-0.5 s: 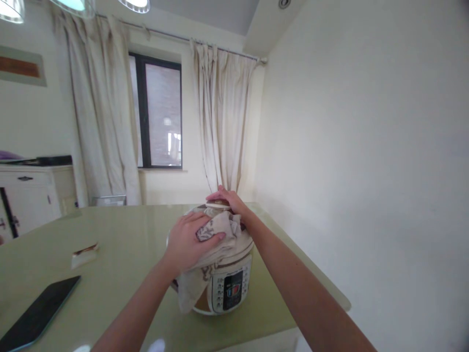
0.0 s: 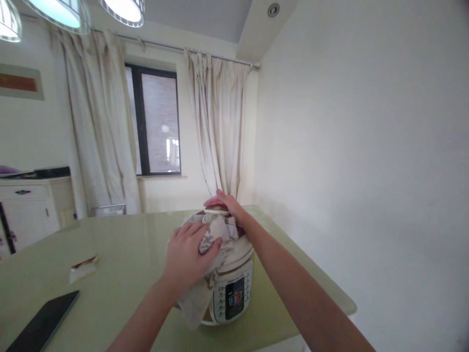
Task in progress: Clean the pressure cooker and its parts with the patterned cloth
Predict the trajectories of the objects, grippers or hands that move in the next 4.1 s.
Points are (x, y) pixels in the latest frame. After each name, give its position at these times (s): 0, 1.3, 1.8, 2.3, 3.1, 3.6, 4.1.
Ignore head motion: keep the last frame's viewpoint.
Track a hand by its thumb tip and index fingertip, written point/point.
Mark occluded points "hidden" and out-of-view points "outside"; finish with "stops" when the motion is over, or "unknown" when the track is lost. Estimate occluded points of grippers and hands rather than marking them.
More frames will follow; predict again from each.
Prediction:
patterned beige cloth: (211, 252) (210, 265) (183, 293) (187, 279) (194, 249) (185, 233) (192, 268)
left hand: (217, 235)/(212, 232) (213, 251)/(205, 238) (189, 285)/(189, 264) unknown
right hand: (216, 188)/(205, 206) (210, 213)/(206, 210) (207, 209)/(205, 207) (206, 211)/(203, 208) (218, 193)/(212, 198) (208, 201)/(205, 206) (205, 208)/(207, 208)

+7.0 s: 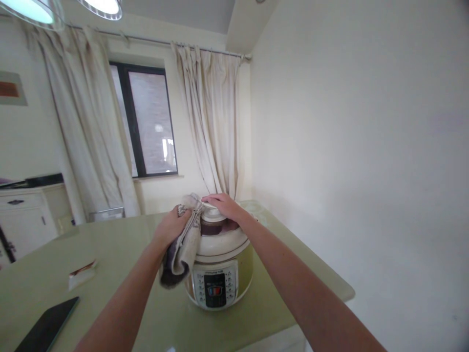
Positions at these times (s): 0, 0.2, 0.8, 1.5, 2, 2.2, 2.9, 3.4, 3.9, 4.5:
patterned beige cloth: (184, 244) (206, 262) (210, 262) (221, 289) (243, 229) (230, 213) (239, 219) (235, 248) (236, 231) (247, 221)
white and gold pressure cooker: (218, 257) (219, 256) (218, 259) (211, 266) (211, 266) (211, 266) (216, 253) stops
left hand: (189, 209)/(187, 213) (201, 242)/(196, 228) (209, 257)/(209, 234) (218, 288)/(231, 284) (239, 216)/(245, 217) (214, 197)/(217, 210) (198, 209)/(204, 208) stops
right hand: (207, 198)/(199, 202) (206, 198)/(199, 202) (206, 195)/(200, 202) (228, 225)/(220, 222) (201, 285)/(235, 235) (230, 223)/(236, 209) (225, 213)/(231, 204) (230, 255)/(234, 239) (224, 221)/(228, 212) (246, 210)/(248, 205)

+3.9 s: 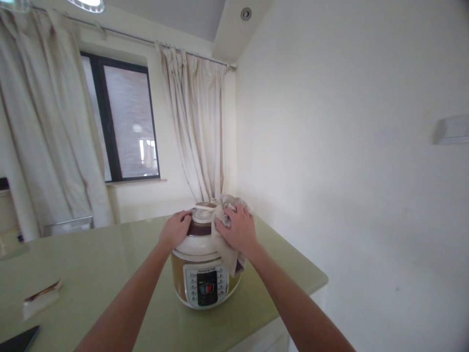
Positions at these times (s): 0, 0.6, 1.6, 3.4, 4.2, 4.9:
patterned beige cloth: (227, 233) (237, 223) (213, 281) (239, 218) (239, 223) (238, 225)
right hand: (215, 224)/(219, 215) (236, 213)/(237, 207) (197, 309)/(206, 286) (232, 203)/(234, 206) (230, 208)/(231, 201) (231, 208)/(233, 205)

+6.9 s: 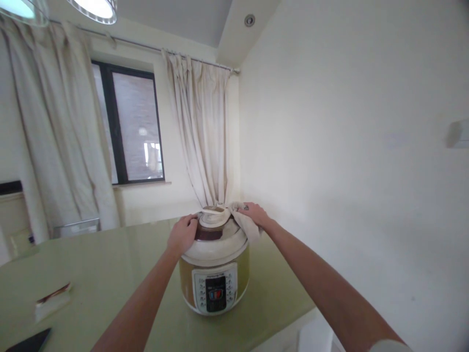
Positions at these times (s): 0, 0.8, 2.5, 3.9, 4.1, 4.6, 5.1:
patterned beige cloth: (246, 222) (242, 251) (227, 298) (218, 263) (217, 257) (237, 221) (233, 237)
right hand: (236, 210)/(239, 209) (237, 251)/(239, 230) (221, 300)/(240, 275) unknown

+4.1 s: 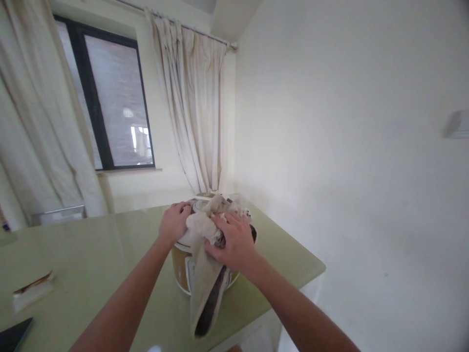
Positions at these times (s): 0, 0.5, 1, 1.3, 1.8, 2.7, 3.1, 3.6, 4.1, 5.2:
patterned beige cloth: (211, 244) (232, 208) (227, 225) (231, 207) (234, 210) (239, 213) (242, 214) (241, 219) (236, 246) (226, 213)
right hand: (207, 233)/(213, 218) (229, 198)/(234, 196) (222, 213)/(225, 208) (227, 198)/(233, 198) (228, 203)/(231, 200) unknown

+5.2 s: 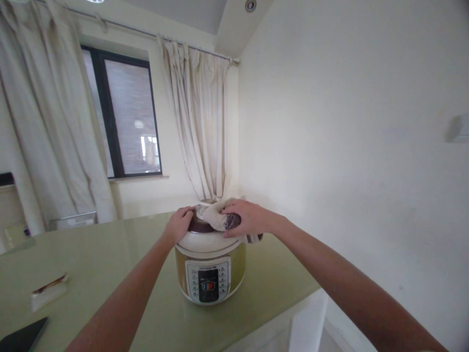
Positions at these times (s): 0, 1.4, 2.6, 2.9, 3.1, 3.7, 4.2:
patterned beige cloth: (227, 218) (243, 224) (235, 234) (224, 250) (240, 233) (226, 242) (230, 239)
right hand: (223, 236)/(220, 217) (231, 209)/(234, 203) (228, 249)/(230, 224) (218, 277)/(216, 242) (231, 214)/(233, 211) (216, 260)/(209, 235) (219, 236)/(217, 222)

